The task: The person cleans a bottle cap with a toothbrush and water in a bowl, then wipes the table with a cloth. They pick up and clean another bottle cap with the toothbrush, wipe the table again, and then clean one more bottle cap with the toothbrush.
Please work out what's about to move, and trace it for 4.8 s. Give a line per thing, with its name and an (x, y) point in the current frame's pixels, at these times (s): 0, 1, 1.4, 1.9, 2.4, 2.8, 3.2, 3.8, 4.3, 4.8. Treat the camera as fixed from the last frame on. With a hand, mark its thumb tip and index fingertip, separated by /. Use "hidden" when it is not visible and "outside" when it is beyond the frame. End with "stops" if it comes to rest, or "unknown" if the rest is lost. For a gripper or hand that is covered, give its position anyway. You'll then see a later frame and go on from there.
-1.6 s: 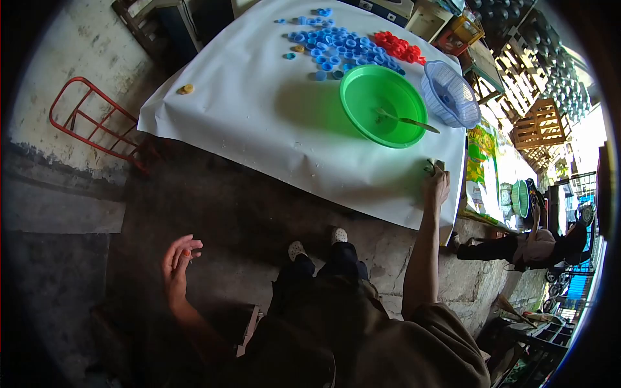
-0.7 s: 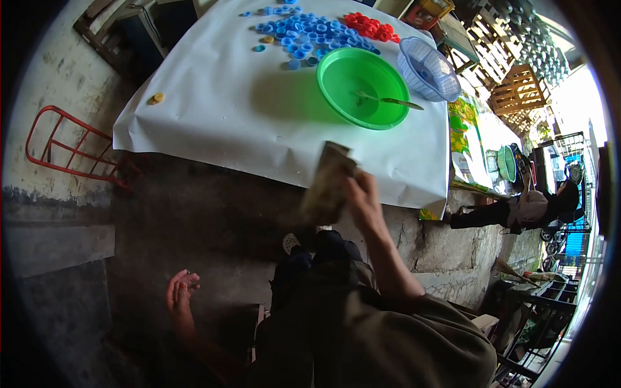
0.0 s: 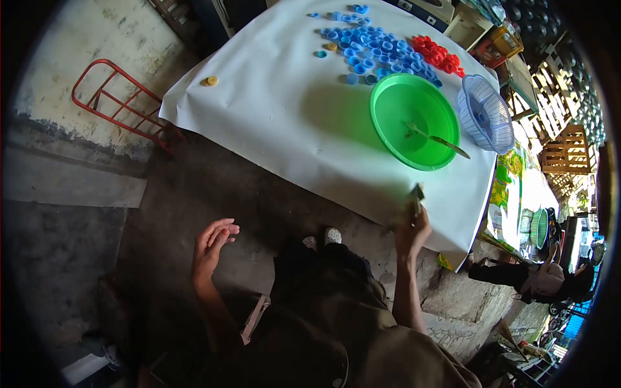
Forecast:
beige cloth: (412, 204) (297, 90) (270, 114) (257, 133) (213, 129) (242, 145) (281, 210) (271, 219) hidden hidden
left hand: (225, 227)/(231, 220) (211, 138)/(219, 135) (213, 139)/(220, 139) (206, 138)/(213, 136) (179, 137)/(211, 137) (229, 159)/(220, 139) (277, 219)/(273, 210) (263, 242)/(269, 228) (252, 230)/(251, 215) (251, 217)/(247, 210)
right hand: (409, 205)/(409, 203) (301, 102)/(292, 88) (284, 115)/(282, 90) (245, 149)/(247, 125) (225, 108)/(217, 110) (246, 160)/(256, 111) (298, 221)/(295, 213) (270, 246)/(279, 238) (248, 250)/(251, 245) (257, 215)/(258, 204)

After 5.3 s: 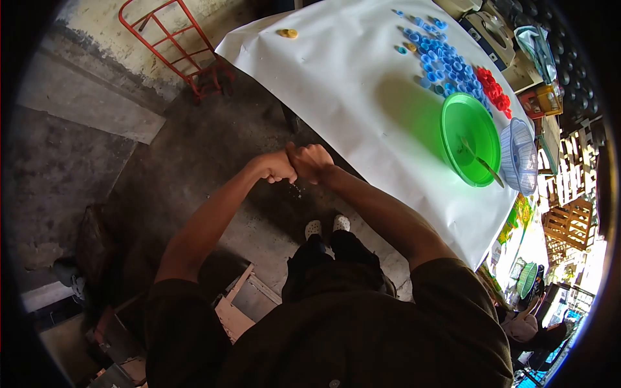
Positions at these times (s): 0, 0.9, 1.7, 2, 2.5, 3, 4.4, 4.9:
beige cloth: hidden (281, 172) hidden hidden hidden (339, 156) (324, 164) (386, 116)
left hand: (295, 182)/(289, 174) (288, 178)/(290, 157) (274, 113)/(276, 139) (283, 122)/(269, 143) (282, 146)/(271, 170) (293, 151)/(318, 153) (325, 129)/(325, 127) (380, 87)/(390, 86)
right hand: (296, 164)/(296, 152) (282, 162)/(291, 180) (277, 125)/(288, 114) (266, 132)/(270, 115) (278, 163)/(272, 143) (340, 183)/(361, 169) (384, 160)/(377, 149) (438, 128)/(433, 123)

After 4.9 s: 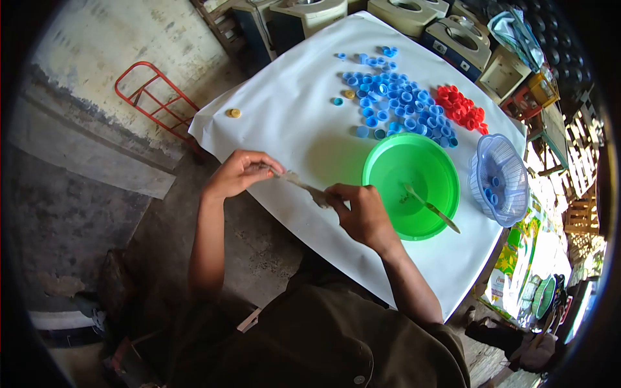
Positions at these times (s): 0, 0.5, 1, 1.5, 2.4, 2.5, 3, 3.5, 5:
beige cloth: (305, 186) (299, 125) (313, 123) (308, 145) (315, 152) (315, 150) (309, 148) stops
green plastic bowl: (410, 187) (410, 187) (410, 187) (410, 187) (410, 187) (410, 187) (410, 187) (414, 185) (453, 214)
left hand: (271, 171)/(279, 168) (277, 101)/(276, 105) (282, 104)/(286, 99) (289, 113)/(291, 102) (287, 143)/(289, 123) (286, 136)/(289, 115) (333, 141)/(339, 135) (373, 180)/(371, 157) (362, 142)/(363, 124)
right hand: (331, 198)/(328, 192) (312, 131)/(313, 133) (333, 109)/(337, 109) (346, 127)/(346, 131) (337, 165)/(342, 150) (333, 169)/(340, 155) (457, 213)/(468, 210) (455, 211)/(456, 212) (473, 237)/(485, 232)

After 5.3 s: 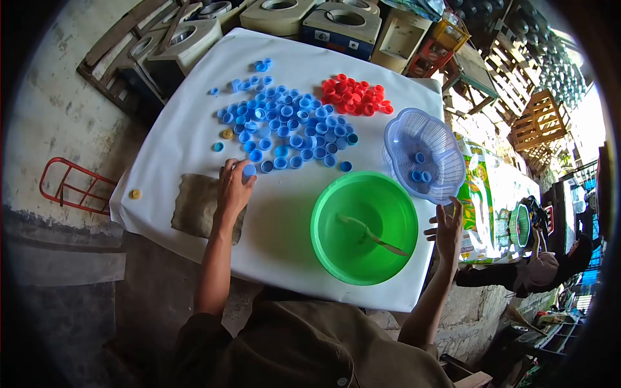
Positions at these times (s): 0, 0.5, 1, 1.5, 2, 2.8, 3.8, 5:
green and white toothbrush: (375, 238) (375, 238) (365, 229) (381, 215) (379, 202) (369, 215) (355, 215) (380, 221)
light blue bottle cap: (249, 171) (241, 171) (266, 172) hidden hidden (354, 195) (350, 189) (338, 218)
pale blue plastic basket: (424, 156) (410, 141) stops
left hand: (252, 178)/(247, 161) (244, 178)/(241, 164) (267, 185)/(261, 161) (342, 234)/(352, 227) (333, 210)/(347, 196) (351, 205)/(348, 173) (344, 202)/(339, 171) (334, 226)/(344, 208)
right hand: (438, 206)/(449, 199) (420, 184)/(427, 179) (371, 242)/(376, 234) (392, 236)/(392, 229) (389, 225)/(390, 215) (388, 238)/(389, 225) (379, 235)/(379, 224) (405, 241)/(401, 230)

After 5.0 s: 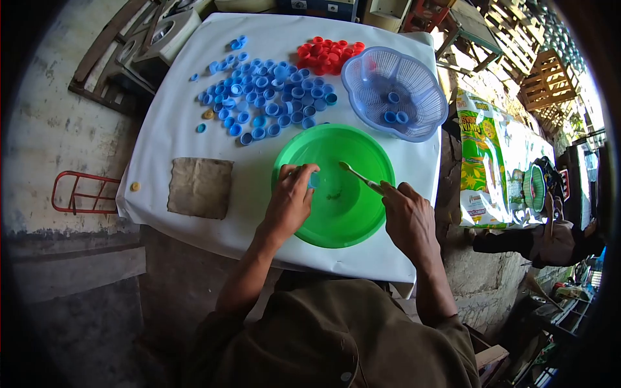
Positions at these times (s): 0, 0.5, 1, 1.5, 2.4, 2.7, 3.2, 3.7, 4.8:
green and white toothbrush: (369, 182) (361, 185) (350, 184) (355, 172) (348, 181) (348, 185) (349, 174) (349, 164) (351, 171)
light blue bottle cap: (312, 180) (317, 177) (311, 173) (311, 175) (303, 178) (299, 178) (304, 180) (299, 180) (312, 192)
left hand: (311, 190)/(317, 169) (317, 188)/(308, 156) (314, 186)/(302, 158) (313, 185)/(307, 161) (308, 190)/(298, 173) (307, 194)/(296, 174) (308, 193)/(298, 174) (294, 193)/(293, 167) (316, 204)/(315, 187)
right hand: (388, 202)/(384, 189) (386, 203)/(382, 195) (379, 197)/(377, 189) (382, 191)/(379, 182) (377, 199)/(374, 188) (376, 203)/(374, 193) (376, 195)/(373, 185) (373, 190)/(372, 180) (379, 194)/(378, 185)

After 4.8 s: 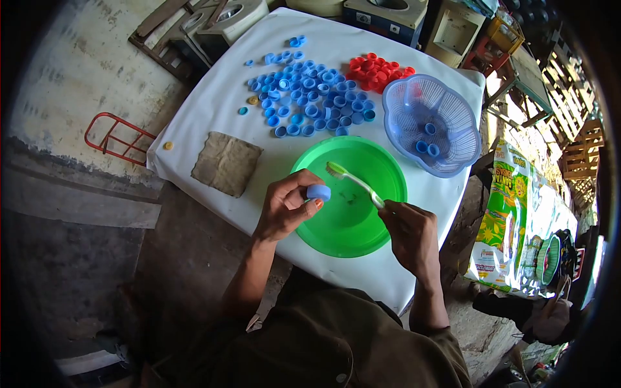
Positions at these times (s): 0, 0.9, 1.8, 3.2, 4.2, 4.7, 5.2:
green and white toothbrush: (362, 184) (366, 186) (362, 192) (368, 193) (368, 201) (367, 199) (372, 207)
light blue bottle cap: (318, 193) (319, 194) (324, 189) (331, 179) (347, 189) (346, 182) (357, 205)
left hand: (319, 205)/(323, 189) (324, 201)/(321, 188) (325, 197)/(324, 184) (334, 189)/(332, 166) (348, 199)/(352, 176) (351, 200)/(355, 167) (354, 215)/(366, 196)

